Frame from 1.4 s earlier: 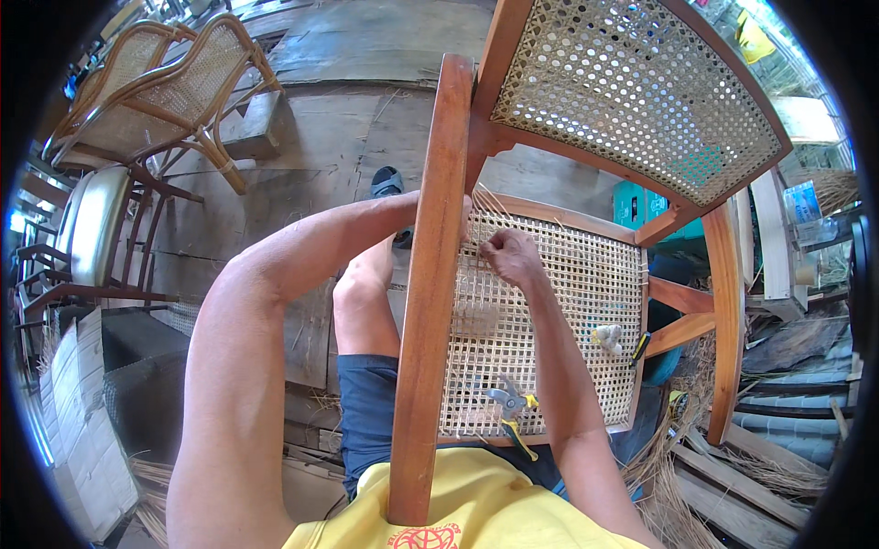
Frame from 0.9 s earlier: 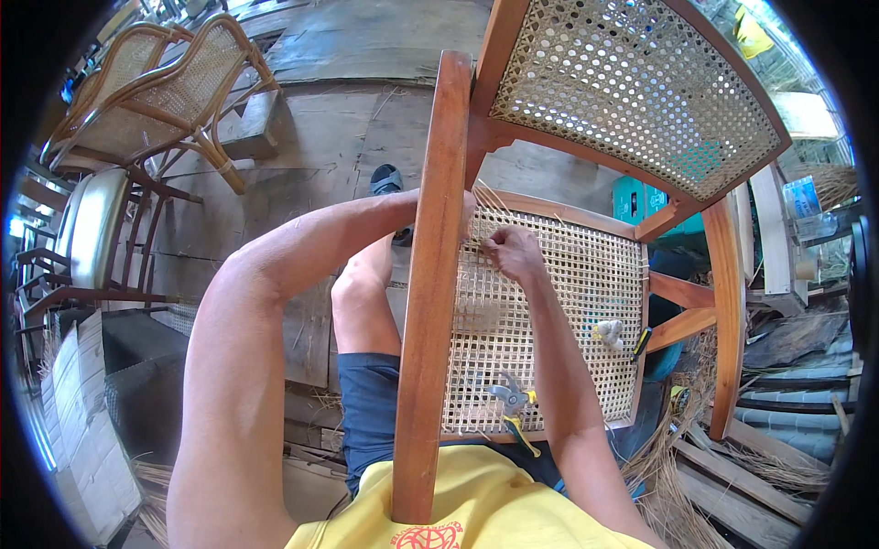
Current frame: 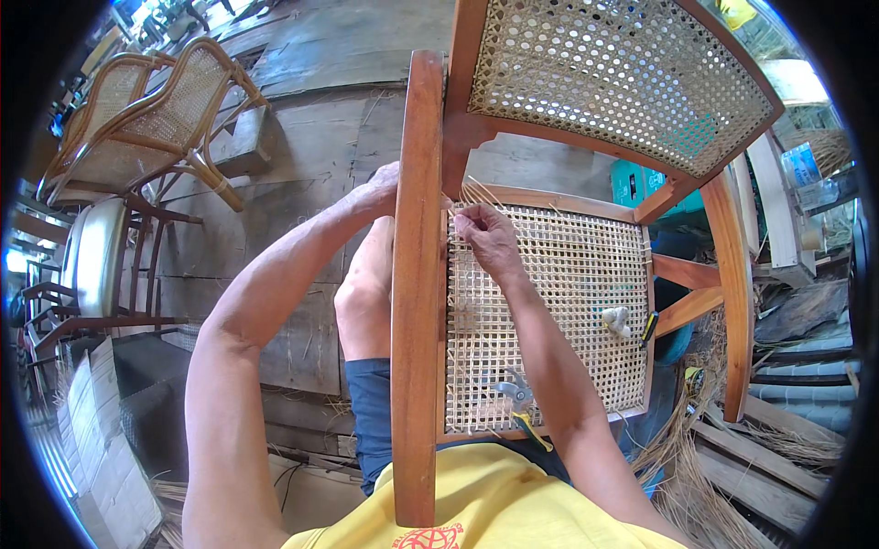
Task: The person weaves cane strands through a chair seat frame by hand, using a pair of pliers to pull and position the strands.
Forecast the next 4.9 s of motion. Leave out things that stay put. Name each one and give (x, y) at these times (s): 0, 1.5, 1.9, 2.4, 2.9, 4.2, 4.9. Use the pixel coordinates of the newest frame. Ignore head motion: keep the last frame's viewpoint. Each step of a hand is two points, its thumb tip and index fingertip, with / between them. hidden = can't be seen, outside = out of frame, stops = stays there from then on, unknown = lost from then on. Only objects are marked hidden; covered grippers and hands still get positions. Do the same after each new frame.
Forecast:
yellow and green handled pliers: (523, 402) (523, 402) (523, 402) (524, 399) (522, 346) (471, 248) (532, 273)
left hand: (438, 199)/(420, 194) (431, 223)/(415, 213) (423, 195)/(426, 201) (431, 187)/(432, 192) (441, 209)/(441, 207) (438, 204)/(432, 201) (431, 220)/(437, 211)
right hand: (455, 218)/(456, 216) (462, 238)/(469, 232) (586, 351)/(597, 340) (513, 432)/(545, 385) (527, 357)/(516, 343) (462, 232)/(459, 245) (468, 242)/(476, 230)

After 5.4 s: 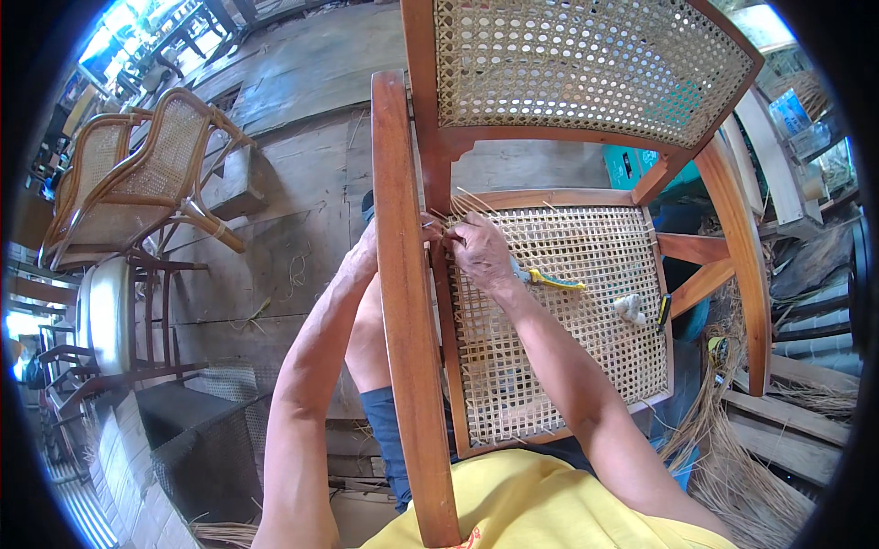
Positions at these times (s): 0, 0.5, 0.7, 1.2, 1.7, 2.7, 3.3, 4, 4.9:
yellow and green handled pliers: (536, 279) (536, 279) (536, 279) (536, 279) (536, 279) (536, 279) (536, 279) (536, 279) (544, 327)
left hand: (429, 240)/(435, 233) (442, 236)/(437, 238) (444, 237)/(440, 234) (428, 240)/(423, 234) (433, 241)/(440, 233) (432, 239)/(427, 234) (433, 238)/(429, 240) (382, 266)/(381, 257) (294, 357)/(271, 310)
right hand: (451, 238)/(453, 239) (448, 240)/(451, 238) (452, 238)/(455, 235) (455, 233)/(460, 234) (453, 234)/(456, 234) (444, 230)/(453, 226) (450, 225)/(455, 223) (531, 321)/(566, 279) (533, 362)/(536, 325)

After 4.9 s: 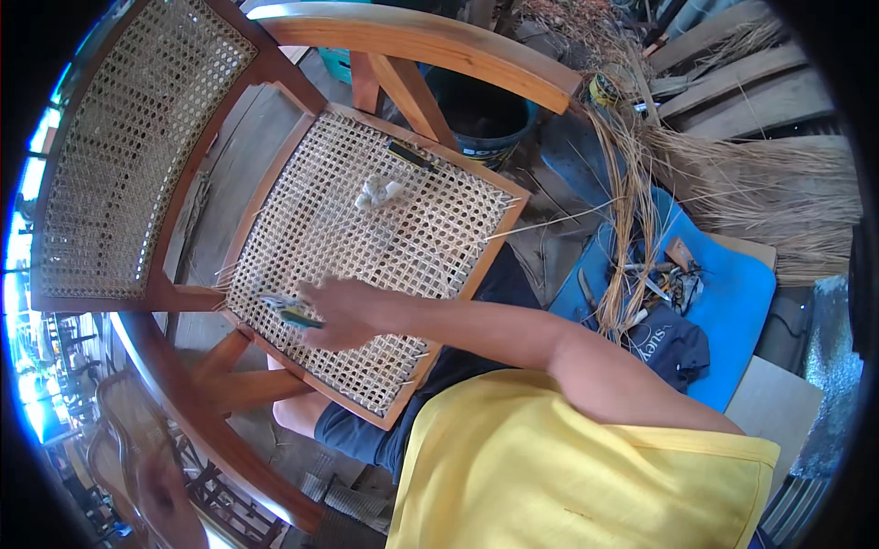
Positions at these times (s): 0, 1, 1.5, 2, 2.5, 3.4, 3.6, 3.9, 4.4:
yellow and green handled pliers: (293, 312) (566, 294) (555, 263) (546, 251) (546, 248) (300, 246) (315, 233) stops
long thin cane strand: (552, 221) (570, 190) (566, 208) (576, 227) (575, 207) hidden hidden hidden (503, 243)
small metal tool: hidden hidden hidden hidden hidden hidden (354, 364) (424, 268) (477, 236)
left hand: (169, 470)/(159, 459) (520, 227)/(517, 212) (540, 215)/(524, 204) (530, 232)/(520, 217) (521, 226)/(522, 222) (423, 363)/(425, 365) (386, 357)/(389, 355) (440, 256)/(434, 251) (484, 242)/(482, 235)
right hand: (322, 335)/(315, 300) (578, 334)/(559, 287) (570, 294)/(553, 268) (564, 282)/(551, 250) (565, 279)/(550, 246) (319, 274)/(300, 224) (362, 321)/(357, 265) (525, 262)/(524, 249) (503, 255)/(495, 237)

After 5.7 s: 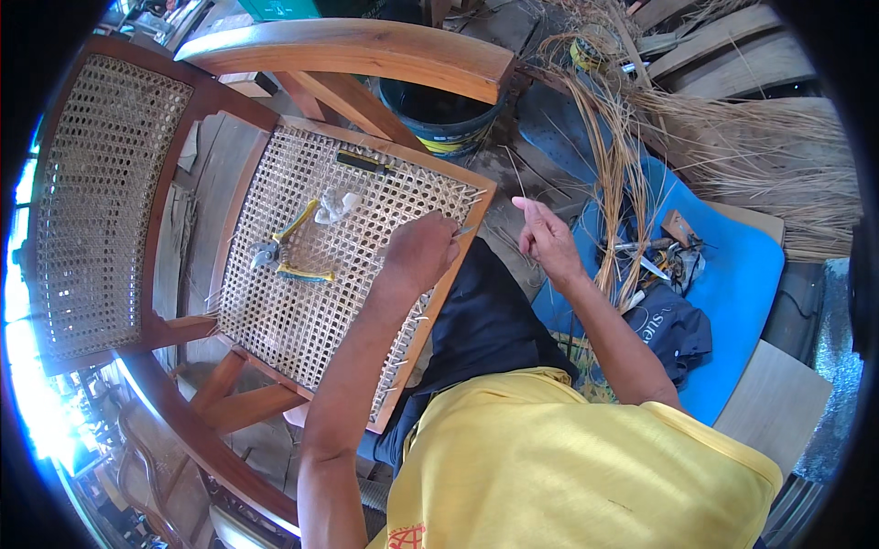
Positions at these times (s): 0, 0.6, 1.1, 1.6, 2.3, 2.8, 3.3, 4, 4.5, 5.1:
black and yellow screwdriver: (363, 163) (363, 163) (352, 158) (484, 170) (498, 192) (470, 222) (499, 172) (509, 180) stops
long thin cane strand: (519, 185) hidden hidden (431, 151) (481, 156) (430, 243) (490, 135) (512, 134) stops
right hand: (527, 206)/(512, 201) (520, 225)/(513, 215) (354, 176)/(362, 149) (464, 169)/(478, 150) (490, 188)/(501, 186) (462, 212)/(477, 193) (486, 167)/(502, 174) (504, 169)/(513, 182) stops

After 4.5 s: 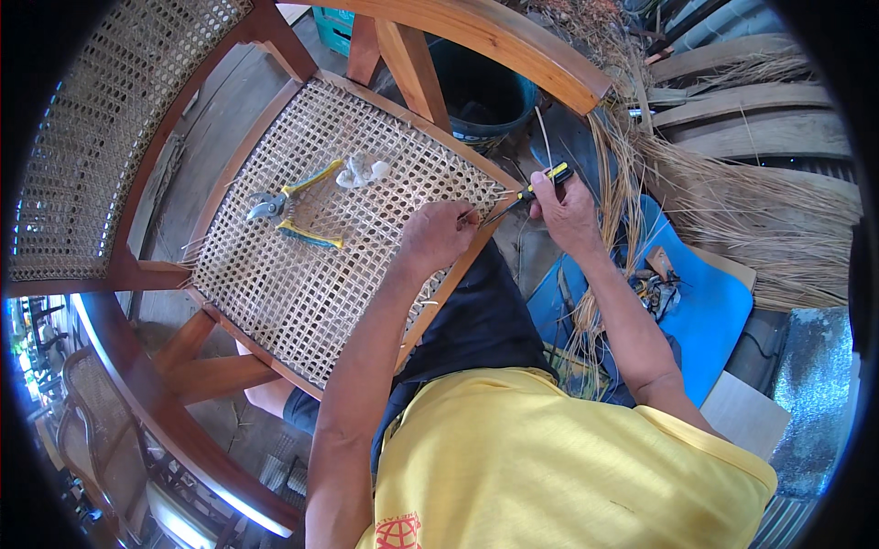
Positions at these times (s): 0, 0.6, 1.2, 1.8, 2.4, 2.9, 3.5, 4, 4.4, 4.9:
black and yellow screwdriver: (540, 185) (540, 187) (536, 193) (494, 209) (571, 182) (566, 215) (535, 200) stops
long thin cane strand: (548, 148) (551, 146) (540, 152) (469, 219) (525, 205) (577, 194) (530, 169) stops
right hand: (536, 176)/(538, 189) (537, 176)/(539, 189) (528, 189)/(534, 195) (478, 246)/(481, 228) (555, 184)/(559, 180) (554, 211)/(555, 211) (525, 197)/(526, 201) stops

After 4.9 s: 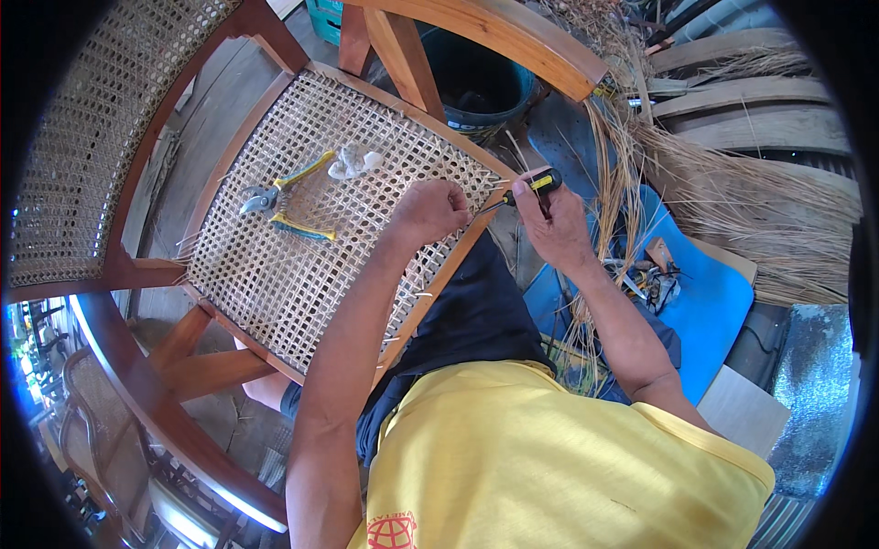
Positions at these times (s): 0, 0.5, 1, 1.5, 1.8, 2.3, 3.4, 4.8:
black and yellow screwdriver: (529, 189) (532, 179) (542, 187) (532, 185) (500, 211) (490, 110) (446, 96) (411, 124)
long thin cane strand: (522, 159) (539, 156) (557, 153) (536, 152) (460, 220) (527, 74) (448, 67) (415, 298)
left hand: (466, 218)/(456, 213) (465, 217)/(458, 212) (456, 212)/(446, 211) (462, 216)/(453, 216) (462, 216)/(451, 214) (460, 294)/(462, 291) (366, 403)/(389, 387) (399, 324)/(403, 315)
right hand: (517, 185)/(522, 190) (506, 183)/(513, 185) (535, 178)/(530, 185) (523, 178)/(521, 189) (486, 214)/(495, 201) (492, 103)/(486, 107) (429, 106)/(453, 107) (431, 306)/(431, 311)

